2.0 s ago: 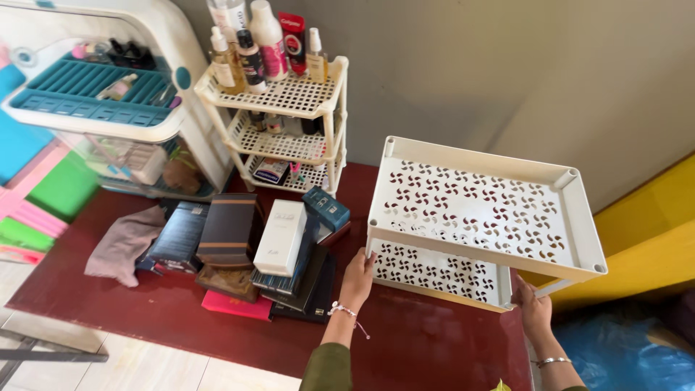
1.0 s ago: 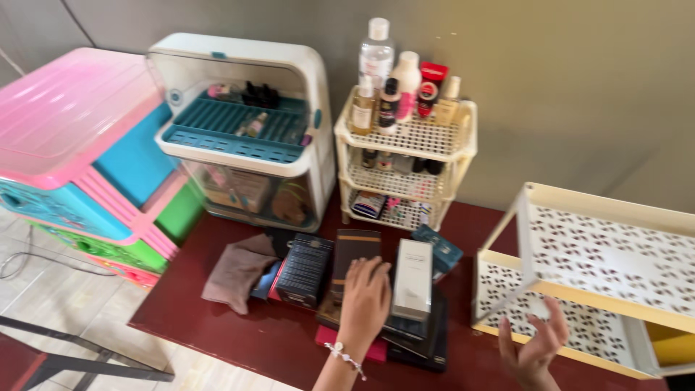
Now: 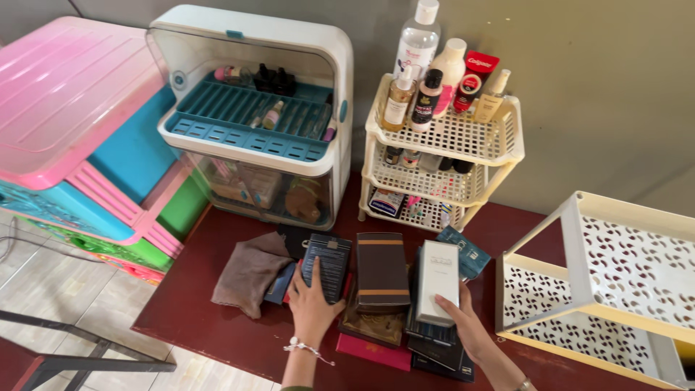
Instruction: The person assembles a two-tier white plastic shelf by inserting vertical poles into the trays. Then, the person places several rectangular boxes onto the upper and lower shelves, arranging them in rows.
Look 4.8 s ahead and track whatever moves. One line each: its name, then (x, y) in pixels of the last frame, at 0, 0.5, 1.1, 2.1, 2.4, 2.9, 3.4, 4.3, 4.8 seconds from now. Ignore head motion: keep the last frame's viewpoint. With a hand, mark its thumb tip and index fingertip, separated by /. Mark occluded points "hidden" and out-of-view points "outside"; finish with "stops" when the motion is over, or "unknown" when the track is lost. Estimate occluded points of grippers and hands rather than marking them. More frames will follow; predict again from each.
dark brown box with orange stripes: (382, 272) (382, 272) (322, 248) (319, 246) (348, 247) (371, 288) (407, 285) outside (599, 337)
dark navy box with printed text: (326, 264) (277, 266) stops
tall white box: (439, 281) (401, 264) (389, 245) stops
blue streaked Island box: (430, 327) (406, 307) (384, 283) (390, 281) stops
flat dark gray box: (437, 350) (437, 350) (437, 350) (430, 327) stops
left hand: (343, 305)/(314, 256) (366, 303)/(338, 273) (379, 298)/(350, 260) (353, 270)/(315, 239) (346, 274)/(314, 232) (345, 291)/(368, 209) (403, 263)/(427, 189) outside/(656, 384) (540, 341)/(552, 314)
right hand: (438, 298)/(455, 283) (402, 277)/(417, 258) (397, 246)/(392, 246) (427, 293)/(446, 275) (427, 283)/(449, 260) (436, 276)/(422, 246) (447, 326)/(456, 271) outside/(666, 369) (574, 347)/(584, 321)

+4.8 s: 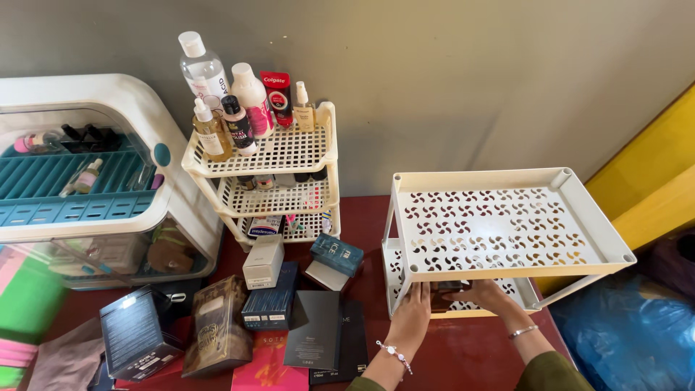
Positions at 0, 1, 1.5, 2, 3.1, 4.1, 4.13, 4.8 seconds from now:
dark brown box with orange stripes: (443, 291) (396, 267) (383, 231) stops
dark navy box with printed text: (139, 332) (139, 332) (139, 332) (139, 332) (139, 302) (458, 294) (456, 290) (426, 263)
left hand: (419, 306)/(423, 278) (424, 325)/(431, 308) (397, 305)/(390, 301) (391, 296)/(387, 292) (136, 331)/(122, 321) (368, 304)/(376, 298) (370, 303)/(377, 297) (381, 287)/(384, 281)
right hand: (449, 300)/(453, 274) (422, 285)/(429, 284) (411, 300)/(424, 272) (443, 306)/(431, 294) (385, 299)/(387, 289) (460, 328)/(487, 273) (458, 324)/(485, 269) (433, 281)/(440, 247)

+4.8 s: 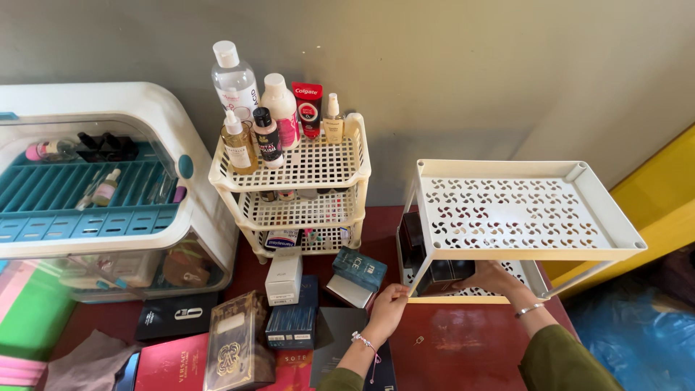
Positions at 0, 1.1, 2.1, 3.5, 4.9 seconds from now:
dark navy box with printed text: (447, 272) (434, 269) (434, 268) (437, 275) (449, 271)
left hand: (404, 296)/(406, 290) (412, 285)/(407, 272) (397, 245)/(406, 244) (406, 258)/(409, 240) (410, 252)/(412, 247)
right hand: (456, 290)/(462, 256) (438, 289)/(452, 246) (438, 287)/(449, 245) (441, 294)/(443, 258) (465, 263)/(470, 254)

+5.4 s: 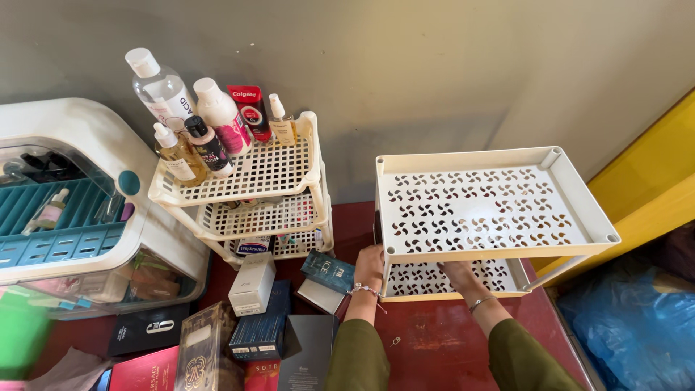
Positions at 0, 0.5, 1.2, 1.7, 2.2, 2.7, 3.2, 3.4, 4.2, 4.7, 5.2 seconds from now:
ornate bronze and gold box: (206, 349) (206, 349) (206, 349) (206, 349) (216, 337) (199, 358) (204, 319) (218, 305) (449, 179) (437, 152) (426, 142)
left hand: (383, 251)/(387, 250) (389, 254)/(388, 236) (367, 295)/(366, 268) (285, 351)/(276, 324) (233, 364)/(168, 357) outside/(117, 370) (140, 381)/(154, 356) (147, 365)/(146, 326) (413, 227)/(366, 159) (415, 191)/(394, 160) (391, 178)/(382, 189)
right hand: (439, 242)/(434, 241) (439, 266)/(456, 249) (424, 315)/(451, 270) (326, 350)/(323, 321) (253, 363)/(264, 355) (217, 340)/(226, 349) (219, 339)/(226, 319) (242, 335)/(276, 272) (458, 222)/(461, 196) (459, 177)/(464, 155) (447, 183)/(453, 183)

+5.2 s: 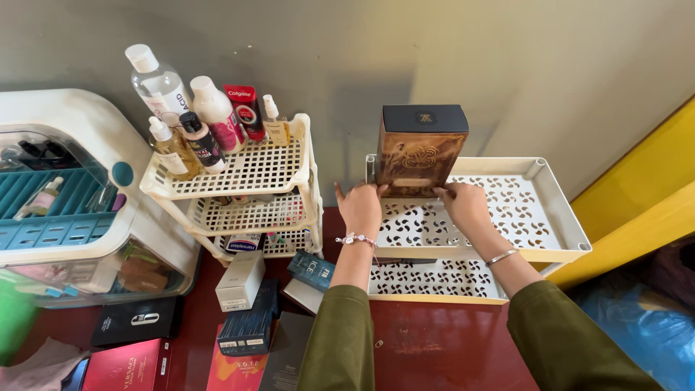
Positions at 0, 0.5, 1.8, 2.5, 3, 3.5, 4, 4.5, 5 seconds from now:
pink and orange box: (237, 367) (237, 367) (237, 367) (237, 367) (237, 367) (240, 363) (235, 371) (191, 328) (330, 291)
left hand: (383, 183)/(375, 194) (378, 188)/(373, 206) (378, 206)/(363, 185) (142, 274)/(134, 255) (147, 346)/(135, 335) (254, 321)/(242, 309) (236, 328)/(232, 316) (132, 315)/(126, 282) (268, 320)/(264, 285)
right hand: (437, 191)/(443, 191) (432, 192)/(441, 200) (463, 177)/(465, 161) (231, 246)/(217, 223) (202, 333)/(198, 319) (239, 350)/(239, 325) (251, 335)/(269, 308) (262, 314)/(277, 302) (389, 285)/(392, 275)

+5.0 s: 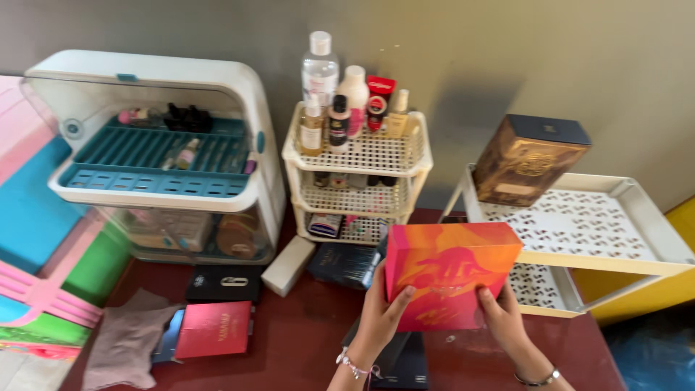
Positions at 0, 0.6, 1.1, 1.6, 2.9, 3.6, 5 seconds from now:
pink and orange box: (448, 276) (639, 204) (583, 174) (582, 172) (565, 168) (575, 183) (575, 183)
flat dark gray box: (375, 342) (375, 342) (375, 342) (375, 342) (375, 342) (375, 342) (286, 336)
flat navy Theoreme box: (404, 363) (404, 363) (404, 363) (404, 363) (404, 363) (404, 363) (367, 360)
left hand: (412, 287)/(399, 259) (573, 210)/(546, 183) (528, 186)/(489, 164) (521, 190)/(485, 168) (517, 193)/(486, 167) (463, 206)/(416, 188) (296, 375)/(280, 324)
right hand: (481, 285)/(480, 278) (680, 226)/(677, 211) (618, 186)/(623, 176) (614, 183)/(617, 171) (585, 198)/(600, 184) (633, 213)/(668, 180) (373, 357)/(392, 319)

